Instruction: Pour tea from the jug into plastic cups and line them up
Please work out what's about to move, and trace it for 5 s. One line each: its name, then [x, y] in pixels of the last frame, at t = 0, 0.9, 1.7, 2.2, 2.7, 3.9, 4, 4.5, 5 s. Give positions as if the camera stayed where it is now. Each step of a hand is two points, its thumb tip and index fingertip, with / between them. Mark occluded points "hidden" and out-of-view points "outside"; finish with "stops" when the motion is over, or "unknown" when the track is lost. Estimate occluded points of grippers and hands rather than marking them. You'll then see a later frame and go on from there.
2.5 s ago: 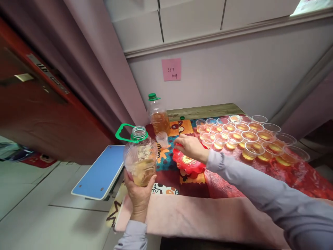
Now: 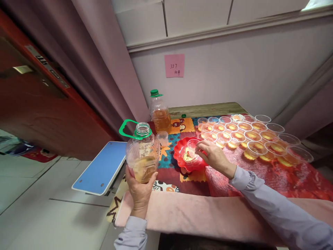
open clear tea jug with green handle and pink label: [143, 155] [142, 155] [157, 156] [159, 157] [159, 157] [150, 163] [150, 163] [150, 162] [150, 160]
left hand: [155, 171]/[126, 166] [156, 172]/[126, 166] [157, 179]/[134, 165] [137, 168]/[142, 160] [127, 167]/[137, 158] [118, 169]/[126, 164] [118, 168]/[127, 163] [117, 166]/[129, 161] [119, 163]/[130, 160]
right hand: [196, 150]/[196, 153] [193, 152]/[197, 137] [168, 162]/[172, 144] [177, 158]/[178, 143] [188, 148]/[184, 140] [183, 151]/[174, 153] stops

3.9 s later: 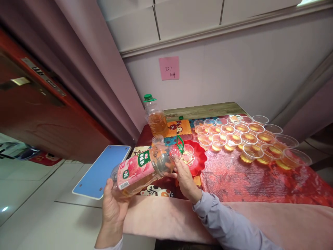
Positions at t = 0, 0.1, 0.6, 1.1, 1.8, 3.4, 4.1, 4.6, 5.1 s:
left hand: [112, 176]/[121, 170] [112, 176]/[122, 169] [111, 174]/[124, 167] [112, 171]/[125, 167] [113, 170]/[123, 164] unknown

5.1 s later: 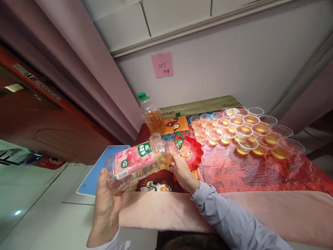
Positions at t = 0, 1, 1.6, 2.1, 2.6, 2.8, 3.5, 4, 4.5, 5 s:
open clear tea jug with green handle and pink label: [139, 161] [139, 162] [140, 162] [140, 161] [141, 161] [141, 161] [148, 159] [144, 158] [145, 158] [141, 158]
right hand: [173, 151]/[165, 151] [173, 151]/[165, 152] [173, 151]/[165, 151] [173, 151]/[165, 152] [173, 151]/[166, 152] [173, 151]/[166, 152] [163, 154]/[165, 154] [159, 155]/[161, 149] [183, 149]/[190, 138] [179, 153]/[184, 145]

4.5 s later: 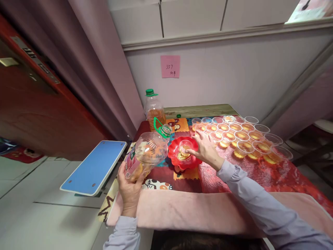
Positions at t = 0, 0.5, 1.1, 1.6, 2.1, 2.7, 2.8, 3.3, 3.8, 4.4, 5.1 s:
clear plastic cup: [185, 149] [184, 149] [227, 147] [228, 148] [229, 148] stops
clear plastic cup: [158, 136] [158, 136] [158, 136] [158, 136] [158, 136] [158, 136] [158, 136] [158, 138] [160, 130] [184, 150] [185, 148]
right hand: [186, 148]/[192, 138] [181, 151]/[187, 145] [221, 149]/[227, 145] [225, 149]/[231, 144] [225, 145]/[230, 135] [170, 140]/[169, 138] [164, 139]/[161, 137] [160, 137]/[158, 139] [161, 131]/[161, 130] [187, 152]/[186, 152] [164, 160]/[170, 142]

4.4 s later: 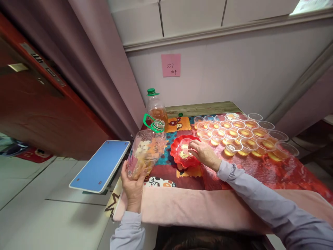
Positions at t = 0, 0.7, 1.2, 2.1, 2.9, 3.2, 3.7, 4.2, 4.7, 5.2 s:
left hand: [145, 168]/[126, 161] [149, 168]/[130, 160] [137, 170]/[122, 156] unknown
right hand: [189, 150]/[188, 150] [166, 158]/[172, 140] [170, 159]/[171, 145] [172, 159]/[170, 146] [174, 156]/[170, 145] stops

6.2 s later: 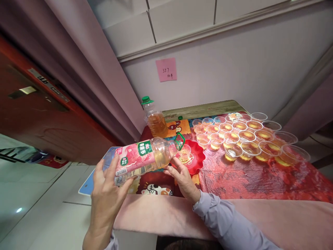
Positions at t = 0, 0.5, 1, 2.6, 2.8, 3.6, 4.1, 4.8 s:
clear plastic cup: [185, 153] [185, 153] [185, 153] [185, 153] [185, 153] [183, 155] [182, 154] [217, 149]
right hand: [168, 166]/[166, 154] [168, 167]/[165, 155] [168, 167]/[165, 155] [169, 167]/[168, 153] [169, 167]/[170, 152] [180, 155]/[183, 142] [180, 158]/[184, 147] [212, 152]/[220, 144]

